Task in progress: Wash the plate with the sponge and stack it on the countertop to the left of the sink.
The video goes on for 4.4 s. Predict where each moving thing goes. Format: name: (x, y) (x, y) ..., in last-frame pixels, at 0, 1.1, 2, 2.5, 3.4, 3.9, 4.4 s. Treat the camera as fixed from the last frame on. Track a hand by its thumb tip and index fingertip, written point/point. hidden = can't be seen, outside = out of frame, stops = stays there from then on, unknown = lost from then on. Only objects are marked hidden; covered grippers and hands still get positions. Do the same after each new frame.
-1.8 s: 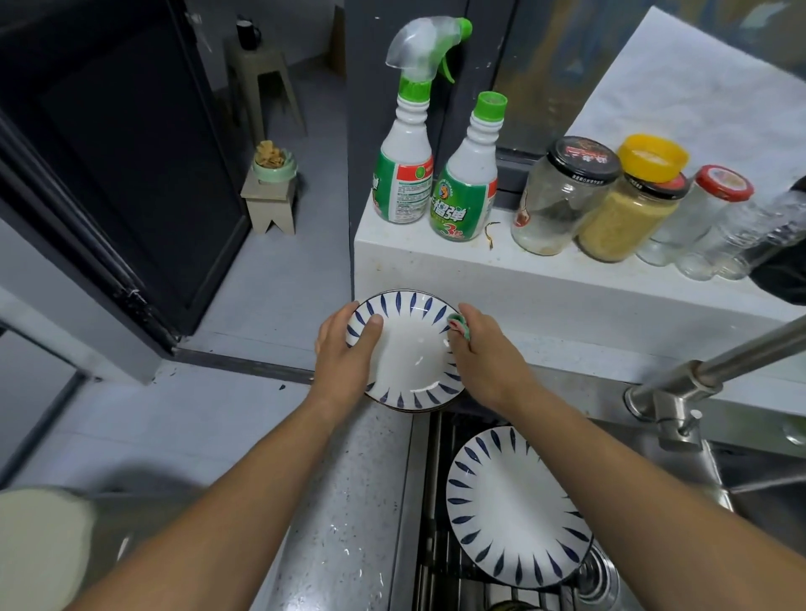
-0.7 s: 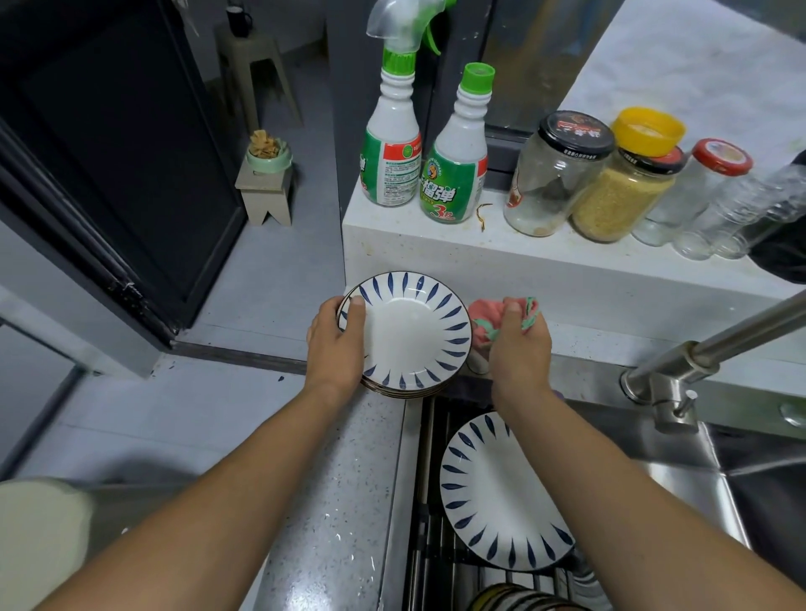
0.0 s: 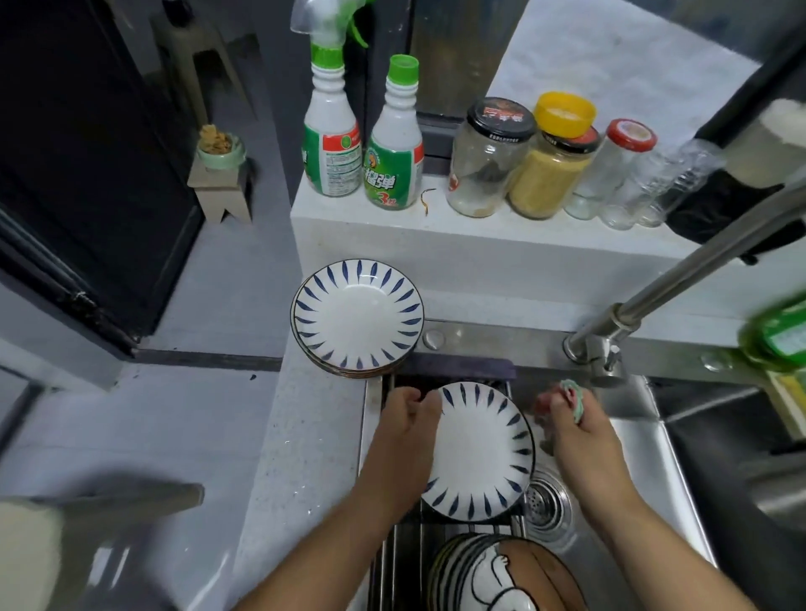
white plate with blue petal rim: (471, 451) (465, 448) (482, 440) (492, 446) outside outside outside
pink and green sponge cloth: (565, 399) (549, 430) (572, 433) (621, 466) outside outside outside
left hand: (432, 392)/(433, 400) (438, 392)/(416, 409) (456, 369)/(422, 387) (432, 393)/(454, 400) outside outside outside
right hand: (554, 395)/(541, 403) (540, 424)/(526, 422) (572, 431)/(548, 425) (630, 455)/(603, 444) outside outside unknown

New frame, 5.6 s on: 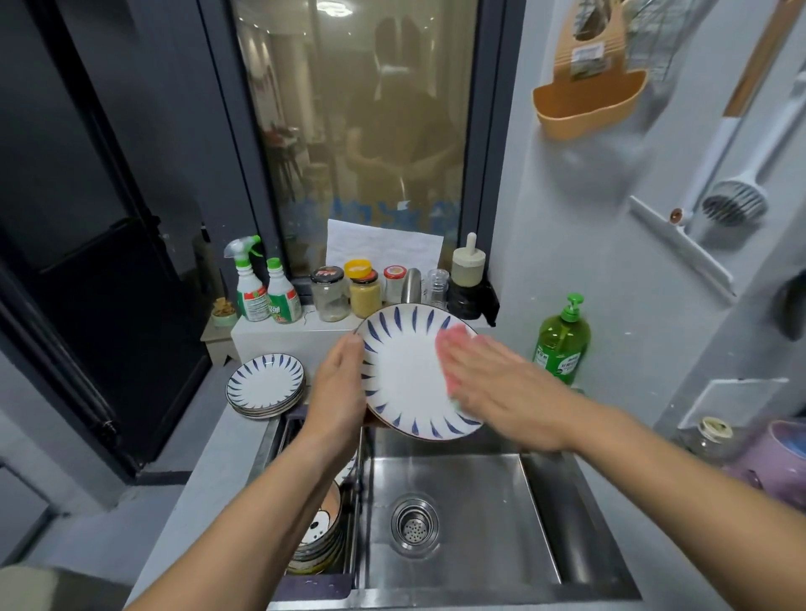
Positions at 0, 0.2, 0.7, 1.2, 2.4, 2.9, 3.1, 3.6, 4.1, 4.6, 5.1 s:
white plate with blue petal rim: (419, 372) (420, 368) (438, 371) (457, 388) (422, 321) (428, 327) (439, 340) (433, 359) (429, 367) (419, 370) (418, 354)
pink and green sponge cloth: (453, 353) (457, 368) (435, 397) (532, 327) (483, 376) (496, 351) (515, 321) (511, 369) (431, 347) (435, 333) (469, 408)
left hand: (361, 338)/(386, 346) (362, 334)/(386, 340) (391, 349)/(408, 354) (437, 380)/(408, 362) (408, 324)/(386, 310) (418, 338)/(409, 327) (417, 343)/(411, 336) (405, 327)/(395, 325) (401, 337)/(397, 336) (398, 344)/(392, 341) (386, 336)/(378, 335)
right hand: (457, 389)/(437, 341) (453, 408)/(441, 352) (433, 414)/(404, 369) (490, 332)/(487, 318) (486, 341)/(477, 330) (465, 331)/(492, 327) (474, 318)/(496, 301) (481, 343)/(488, 344) (417, 395)/(414, 334) (419, 371)/(422, 308) (466, 373)/(457, 374)

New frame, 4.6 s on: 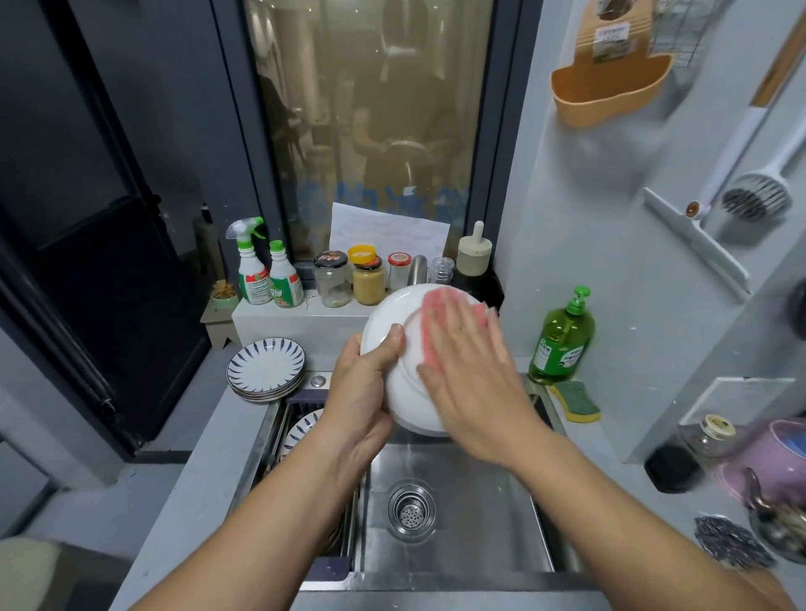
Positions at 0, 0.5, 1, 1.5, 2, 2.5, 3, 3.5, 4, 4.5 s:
white plate with blue petal rim: (426, 359) (424, 342) (467, 384) (453, 326) (470, 351) (477, 404) (445, 443) (437, 471) (436, 484) (402, 486)
pink and green sponge cloth: (445, 321) (475, 398) (506, 317) (515, 376) (555, 328) (540, 358) (540, 419) (526, 439) (500, 457) (471, 477)
left hand: (405, 332)/(399, 328) (393, 324)/(384, 322) (447, 359)/(437, 342) (440, 334)/(429, 315) (413, 335)/(451, 381) (429, 397)/(464, 389) (390, 399)/(412, 391) (385, 430)/(407, 421) (382, 447)/(403, 435) (343, 446)/(375, 456)
right hand: (427, 360)/(431, 296) (473, 363)/(463, 364) (474, 331)/(483, 306) (515, 321)/(506, 317) (528, 322)/(514, 310) (559, 315)/(534, 356) (534, 394)/(527, 385) (505, 426)/(501, 429) (517, 413)/(521, 437) (467, 431)/(456, 463)

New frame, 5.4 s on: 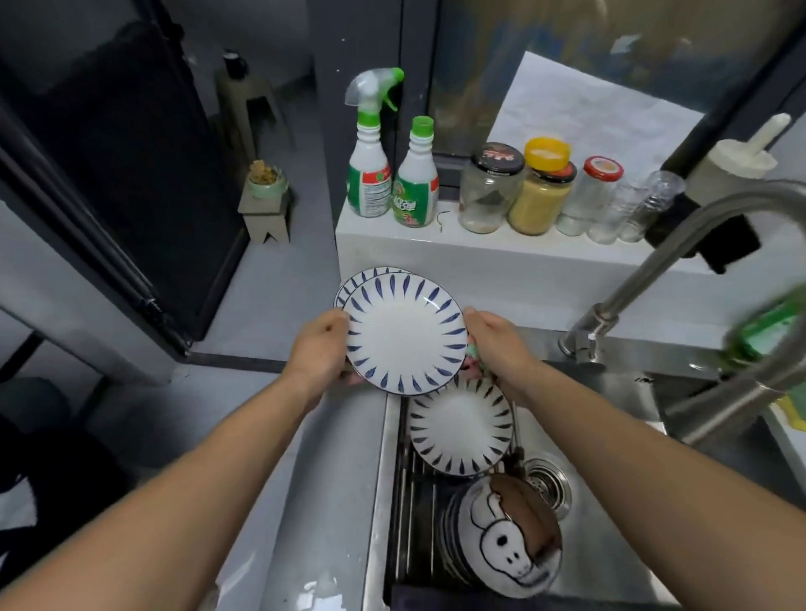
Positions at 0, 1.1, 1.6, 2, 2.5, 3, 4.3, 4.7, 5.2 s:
white plate with blue petal rim: (403, 333) (389, 311) stops
white plate with blue petal rim: (461, 426) (461, 426) (461, 426) (461, 426) (461, 419) (473, 409) (701, 566) outside outside
pink and green sponge cloth: (471, 357) (438, 298) (469, 319) (515, 375) (491, 379) (519, 380) outside outside outside
left hand: (340, 327)/(357, 338) (341, 288)/(348, 289) (343, 284)/(342, 287) (367, 332)/(375, 368) (442, 410)/(455, 422) (448, 399)/(462, 405) (695, 497)/(644, 490) outside/(770, 563) outside
right hand: (467, 307)/(453, 333) (429, 287)/(438, 310) (450, 320)/(460, 318) (500, 379)/(505, 389) (486, 378)/(493, 394) (510, 379)/(516, 393) outside outside outside

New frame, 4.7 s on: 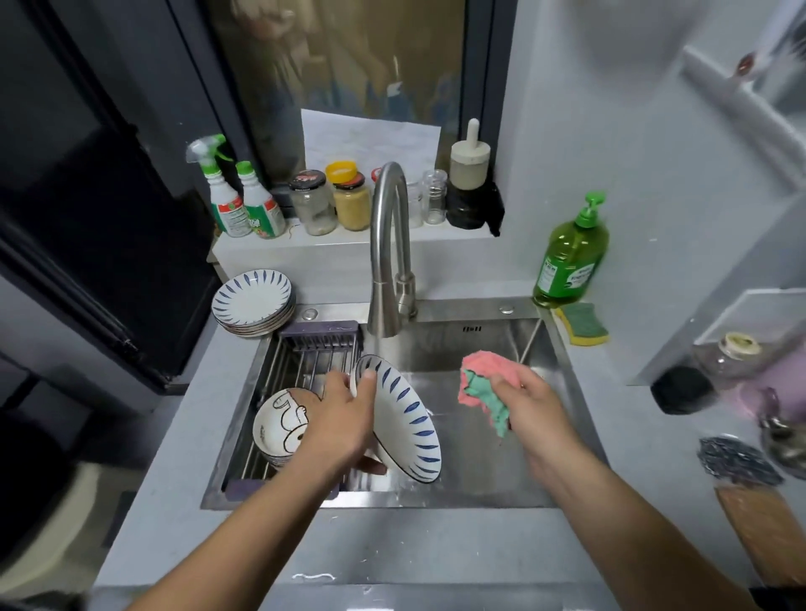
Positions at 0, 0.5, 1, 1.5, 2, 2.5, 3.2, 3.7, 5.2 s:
white plate with blue petal rim: (397, 418) (417, 388) (407, 348) (414, 323) (394, 317) (386, 310) (414, 333) (395, 339) (379, 257)
pink and green sponge cloth: (489, 387) (427, 377) (383, 293) (360, 284) (419, 272) (393, 344) (485, 256) (385, 253) (473, 263)
left hand: (370, 362)/(363, 377) (367, 346)/(384, 353) (332, 301)/(365, 304) (332, 276)/(366, 286) (320, 270)/(348, 278) (317, 263)/(344, 261) (389, 322)/(384, 299) (389, 321)/(377, 304) (362, 267)/(354, 250)
right hand: (493, 379)/(481, 365) (425, 384)/(411, 352) (389, 344)/(378, 286) (354, 303)/(348, 255) (428, 309)/(402, 263) (383, 372)/(358, 331) (457, 275)/(439, 252) (388, 288)/(369, 268) (438, 263)/(469, 231)

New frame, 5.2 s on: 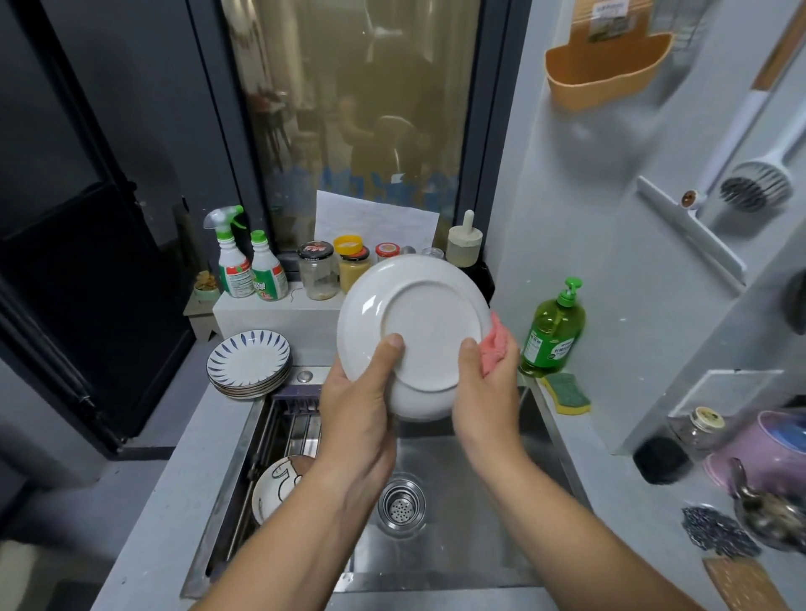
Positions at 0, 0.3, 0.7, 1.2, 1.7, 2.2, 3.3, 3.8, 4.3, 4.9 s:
white plate with blue petal rim: (414, 336) (445, 378) (426, 364) (419, 337) (447, 382) (417, 356) (360, 383) (238, 358) (225, 364) (236, 352)
pink and green sponge cloth: (494, 344) (499, 317) (497, 346) (489, 352) (495, 312) (435, 374) (466, 366) (320, 354) (264, 369) (266, 344)
left hand: (403, 345)/(391, 329) (414, 363)/(403, 344) (408, 340)/(393, 333) (397, 333)/(380, 327) (401, 349)/(422, 346) (379, 333)/(423, 342) (312, 361)/(335, 349) (178, 328)/(217, 336) (189, 346)/(212, 350) (214, 337)/(218, 335)
right hand: (464, 343)/(488, 316) (471, 335)/(463, 292) (480, 357)/(495, 306) (452, 349)/(495, 319) (477, 324)/(463, 293) (432, 392)/(420, 338) (456, 316)/(437, 330) (295, 307)/(296, 332) (261, 335)/(258, 356) (269, 331)/(264, 345)

